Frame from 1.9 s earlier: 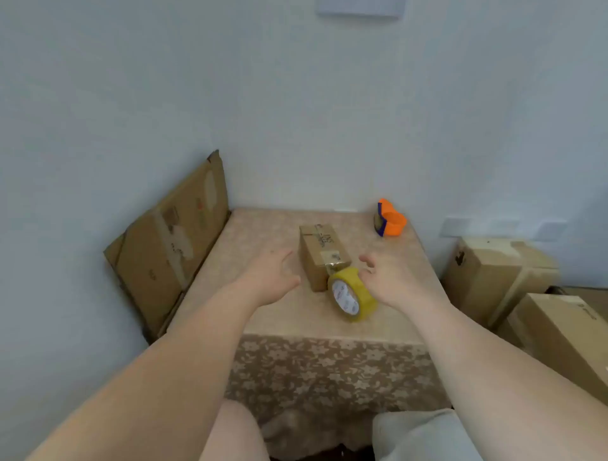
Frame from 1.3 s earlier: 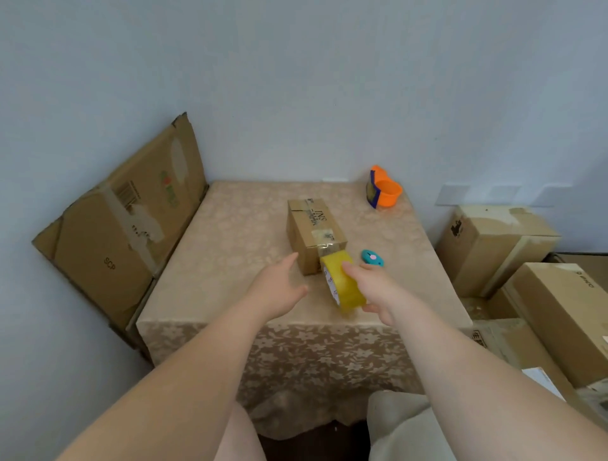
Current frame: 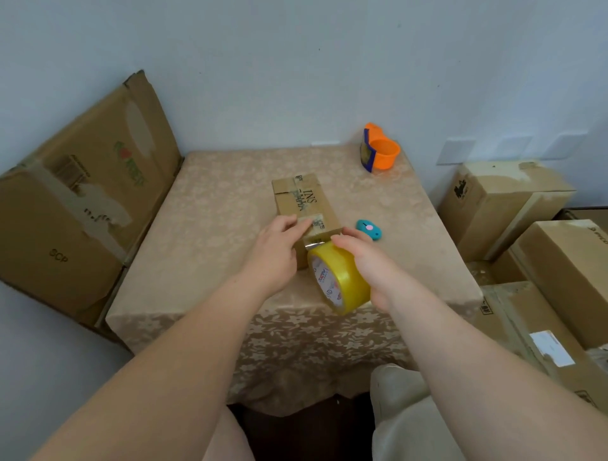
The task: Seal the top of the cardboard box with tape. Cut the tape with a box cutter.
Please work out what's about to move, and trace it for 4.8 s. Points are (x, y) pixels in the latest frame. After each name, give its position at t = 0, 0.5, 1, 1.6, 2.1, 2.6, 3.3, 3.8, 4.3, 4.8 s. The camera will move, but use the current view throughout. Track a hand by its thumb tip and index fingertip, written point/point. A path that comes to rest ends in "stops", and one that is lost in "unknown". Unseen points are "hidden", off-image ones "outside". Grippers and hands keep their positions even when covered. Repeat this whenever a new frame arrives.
small cardboard box: (306, 214) (309, 213) (308, 211) (303, 208) (302, 210) (303, 212) (303, 211) (304, 202) stops
yellow tape roll: (338, 278) (341, 282) (340, 279) (335, 276) (332, 278) (327, 279) (320, 281) (323, 274) (323, 274) (317, 279)
teal mini box cutter: (369, 229) (369, 229) (369, 229) (369, 229) (369, 229) (369, 229) (369, 229) (369, 229) (370, 216) (367, 218)
left hand: (287, 243)/(306, 215) (284, 247)/(314, 213) (296, 224)/(312, 211) (311, 220)/(322, 214) (310, 222)/(325, 220) (309, 228)/(315, 215) (310, 224)/(314, 209) (330, 216)/(325, 202) (348, 234)/(321, 202) (338, 241)/(321, 199)
right hand: (330, 237)/(331, 232) (333, 245)/(330, 233) (329, 244)/(315, 230) (324, 240)/(312, 236) (320, 238)/(310, 255) (313, 242)/(307, 256) (313, 237)/(309, 246) (339, 223)/(330, 242) (359, 236)/(363, 215) (365, 232)/(364, 212)

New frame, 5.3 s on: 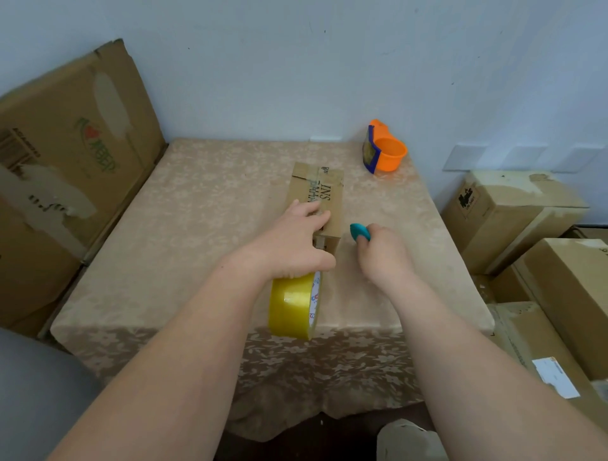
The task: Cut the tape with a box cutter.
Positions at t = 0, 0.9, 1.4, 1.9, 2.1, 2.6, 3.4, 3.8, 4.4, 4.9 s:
small cardboard box: (315, 201) (303, 222) (304, 221) (301, 223) (296, 225) stops
yellow tape roll: (295, 302) (264, 321) (259, 320) (253, 321) (251, 327) (249, 328) (244, 327) stops
teal mini box cutter: (360, 232) (338, 241) (302, 239) (302, 242) (302, 241) (327, 212) (310, 228) (310, 239) (287, 250) (288, 251)
left hand: (331, 258)/(331, 205) (295, 288)/(295, 223) (305, 261)/(296, 221) (304, 266)/(274, 224) (299, 268)/(273, 225) (295, 269)/(273, 222) (296, 270)/(279, 222) (296, 270)/(278, 221) (301, 273)/(279, 218) (302, 273)/(279, 218)
right hand: (365, 232)/(364, 240) (336, 234)/(327, 236) (297, 236)/(296, 234) (297, 238)/(297, 236) (296, 239)/(296, 233) (325, 208)/(315, 193) (307, 226)/(303, 205) (300, 238)/(303, 226) (278, 252)/(275, 246) (280, 253)/(277, 245)

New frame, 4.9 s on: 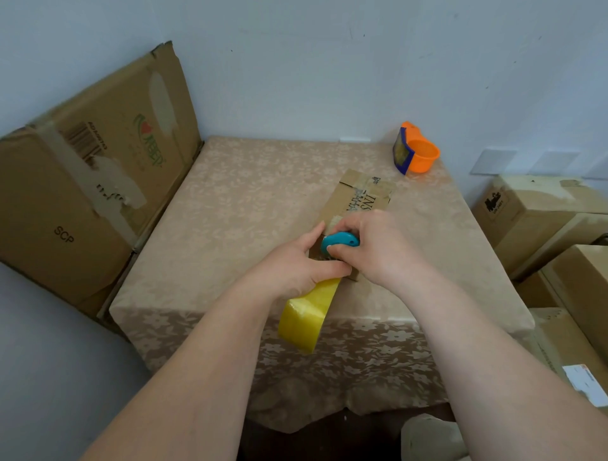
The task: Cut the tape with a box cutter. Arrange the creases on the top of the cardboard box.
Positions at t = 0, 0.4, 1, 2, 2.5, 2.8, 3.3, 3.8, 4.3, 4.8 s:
yellow tape roll: (308, 312) (310, 312) (313, 312) (316, 311) (316, 312) (320, 311) (266, 244) (237, 264) stops
teal mini box cutter: (339, 243) (338, 244) (347, 245) (354, 248) (379, 259) (393, 266) (393, 261) hidden hidden hidden
left hand: (354, 265)/(326, 213) (353, 267)/(326, 213) (353, 265)/(327, 213) (354, 266)/(325, 214) (354, 267)/(324, 213) (351, 263)/(323, 210) (288, 237)/(299, 222) (260, 262)/(267, 249) (269, 255)/(260, 238) (334, 234)/(339, 191)
right hand: (328, 246)/(325, 239) (326, 246)/(322, 238) (337, 247)/(332, 237) (345, 250)/(339, 238) (372, 265)/(371, 259) (401, 264)/(387, 248) (398, 221)/(394, 203) (377, 221)/(376, 203) (372, 222)/(372, 203) (373, 205)/(382, 192)

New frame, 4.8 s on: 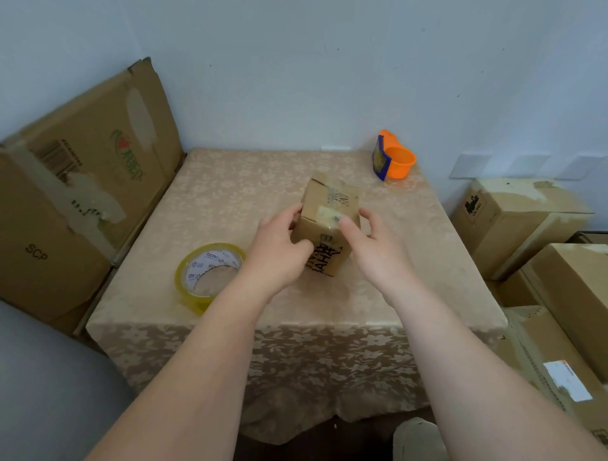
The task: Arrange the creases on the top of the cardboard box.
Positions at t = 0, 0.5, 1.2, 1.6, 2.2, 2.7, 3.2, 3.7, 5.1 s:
small cardboard box: (327, 224) (310, 252) (311, 262) (311, 261) (315, 265) (317, 265) (307, 254) (314, 252) (309, 257)
left hand: (308, 243)/(313, 200) (292, 193)/(298, 210) (319, 220)/(303, 219) (315, 257)/(302, 223) (339, 212)/(294, 220) (345, 238)/(295, 220) (310, 194)/(310, 211) (300, 187)/(306, 210) (276, 182)/(306, 211)
right hand: (345, 213)/(355, 200) (347, 194)/(329, 206) (338, 196)/(319, 216) (340, 196)/(319, 219) (344, 193)/(315, 213) (345, 195)/(318, 220) (321, 201)/(318, 210) (310, 235)/(323, 211) (285, 221)/(326, 210)

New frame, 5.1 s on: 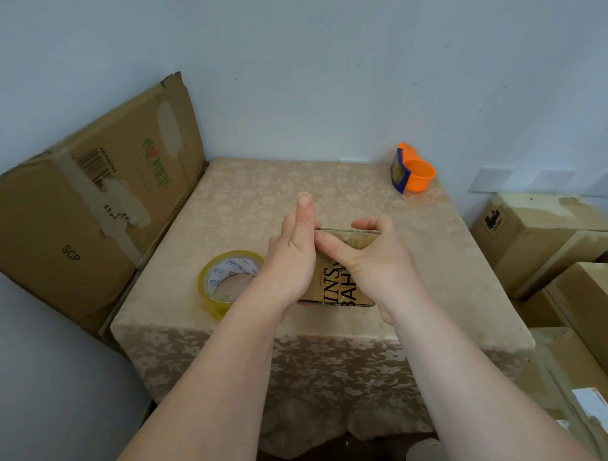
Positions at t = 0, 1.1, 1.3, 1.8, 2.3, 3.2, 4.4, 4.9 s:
small cardboard box: (338, 268) (340, 270) (339, 269) (344, 274) (334, 277) (356, 261) (349, 271) (346, 264)
left hand: (304, 192)/(329, 221) (319, 191)/(315, 210) (316, 190)/(317, 213) (324, 194)/(322, 212) (312, 203)/(324, 229) (337, 287)/(346, 224) (365, 243)/(349, 227) (359, 226)/(345, 203)
right hand: (310, 231)/(349, 221) (350, 212)/(346, 230) (340, 225)/(344, 227) (338, 229)/(347, 226) (308, 278)/(346, 232) (350, 267)/(407, 204) (363, 216)/(378, 216) (363, 224)/(377, 187)

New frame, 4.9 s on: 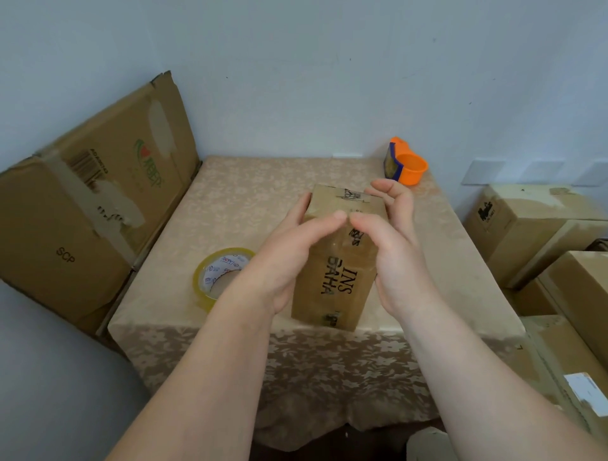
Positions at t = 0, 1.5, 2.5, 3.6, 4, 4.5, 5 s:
small cardboard box: (338, 258) (338, 254) (333, 192) stops
yellow tape roll: (226, 278) (226, 278) (226, 278) (311, 265) (321, 258) (311, 253) (323, 263)
left hand: (349, 220)/(337, 198) (319, 194)/(327, 193) (318, 203)/(323, 193) (301, 242)/(319, 242) (308, 235)/(325, 233) (282, 226)/(304, 240) (326, 219)/(316, 220)
right hand: (353, 218)/(367, 182) (316, 253)/(368, 190) (335, 208)/(339, 184) (316, 251)/(321, 225) (316, 254)/(311, 223) (315, 243)/(318, 229) (332, 230)/(322, 228)

